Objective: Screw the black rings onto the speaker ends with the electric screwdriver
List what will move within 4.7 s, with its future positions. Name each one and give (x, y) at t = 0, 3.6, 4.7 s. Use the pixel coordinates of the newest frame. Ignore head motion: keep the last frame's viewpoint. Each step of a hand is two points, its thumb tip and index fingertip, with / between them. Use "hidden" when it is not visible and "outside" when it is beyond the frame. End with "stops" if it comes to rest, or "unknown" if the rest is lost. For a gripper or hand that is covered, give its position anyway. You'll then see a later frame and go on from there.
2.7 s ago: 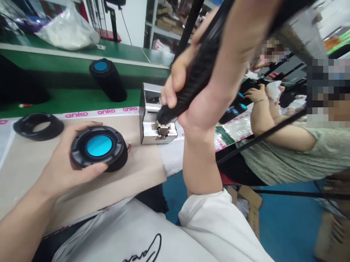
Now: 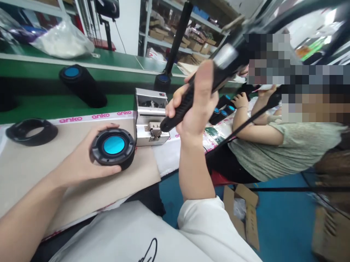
black electric screwdriver: (205, 84) hidden (9, 114)
black speaker with blue end: hidden outside (9, 169)
black plastic ring: (32, 132) (32, 132) outside

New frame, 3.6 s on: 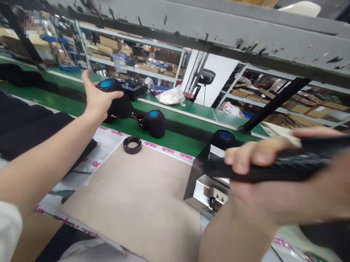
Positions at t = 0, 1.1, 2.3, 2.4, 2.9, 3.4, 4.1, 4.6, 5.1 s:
black electric screwdriver: hidden (141, 150) (159, 175) (149, 171) (120, 167) (131, 164) (127, 166) (139, 166) outside
black speaker with blue end: (114, 98) (115, 169) (117, 180) (115, 180) (117, 182) (119, 180) (119, 179) (119, 180) (121, 181)
black plastic ring: (132, 144) (124, 162) (137, 181) (129, 178) (115, 180) (118, 177) (118, 177) (120, 177) (121, 177)
left hand: (122, 95)/(89, 71) (118, 186)/(121, 150) (128, 193)/(121, 149) (128, 196)/(120, 148) (126, 208)/(123, 148) (118, 195)/(122, 153) (125, 199)/(124, 154) (127, 196)/(127, 157) (127, 192)/(131, 158)

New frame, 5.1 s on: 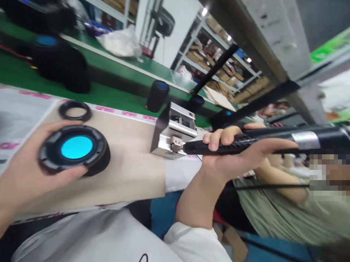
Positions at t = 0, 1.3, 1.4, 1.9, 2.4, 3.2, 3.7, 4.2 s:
black electric screwdriver: (262, 141) (228, 100) (220, 97) (205, 99) (245, 115) hidden hidden (267, 134)
black speaker with blue end: (75, 151) (151, 157) stops
black plastic ring: (74, 148) (152, 154) (152, 154) (152, 153) (151, 152) stops
left hand: (89, 160)/(81, 124) (158, 168)/(155, 137) (158, 169)/(156, 138) (157, 168)/(155, 137) (157, 166)/(153, 136) stops
right hand: (263, 124)/(245, 126) (265, 69)/(225, 93) (255, 66)/(226, 75) (260, 41)/(201, 82) (232, 98)/(218, 113) unknown

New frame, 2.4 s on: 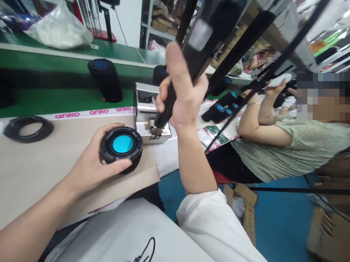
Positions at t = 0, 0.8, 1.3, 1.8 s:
black electric screwdriver: (191, 58) hidden hidden (204, 67)

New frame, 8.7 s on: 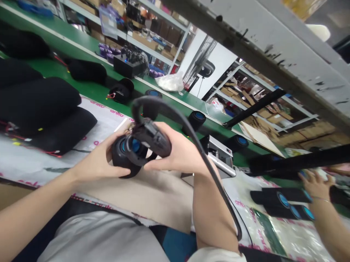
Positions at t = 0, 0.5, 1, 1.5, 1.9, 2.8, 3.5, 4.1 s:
black electric screwdriver: (153, 138) (160, 143) (165, 152) (162, 156) (162, 152) (154, 149) (194, 147) (301, 188)
black speaker with blue end: (128, 154) (135, 159) (134, 160) (134, 160) (137, 162) (137, 161) (137, 163) (158, 173)
black plastic ring: (135, 148) (139, 155) (139, 157) (138, 157) (138, 160) (138, 159) (138, 161) (170, 173)
left hand: (132, 170)/(133, 134) (143, 175)/(141, 140) (144, 175)/(140, 142) (144, 181)/(139, 138) (145, 183)/(139, 136) (144, 182)/(138, 133) (145, 174)/(140, 143) (183, 191)/(180, 160)
right hand: (143, 165)/(143, 125) (151, 172)/(148, 130) (142, 186)/(152, 138) (132, 177)/(153, 143) (143, 191)/(145, 141) (139, 177)/(146, 141) (175, 160)/(181, 142) (322, 189)/(275, 175)

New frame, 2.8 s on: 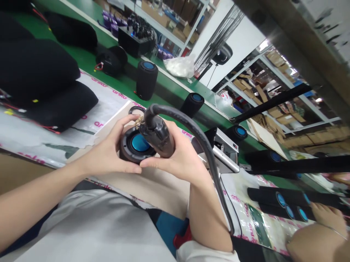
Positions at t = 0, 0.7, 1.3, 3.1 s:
black electric screwdriver: (157, 135) (205, 135) (322, 193) (316, 161)
black speaker with blue end: (138, 146) (138, 148) (179, 170) (187, 175)
black plastic ring: (139, 144) (139, 147) (161, 157) (167, 160)
left hand: (144, 167)/(141, 116) (146, 160)/(142, 127) (184, 181)/(184, 150) (195, 189)/(194, 156)
right hand: (139, 162)/(149, 125) (181, 147)/(190, 129) outside/(291, 176) outside/(336, 152)

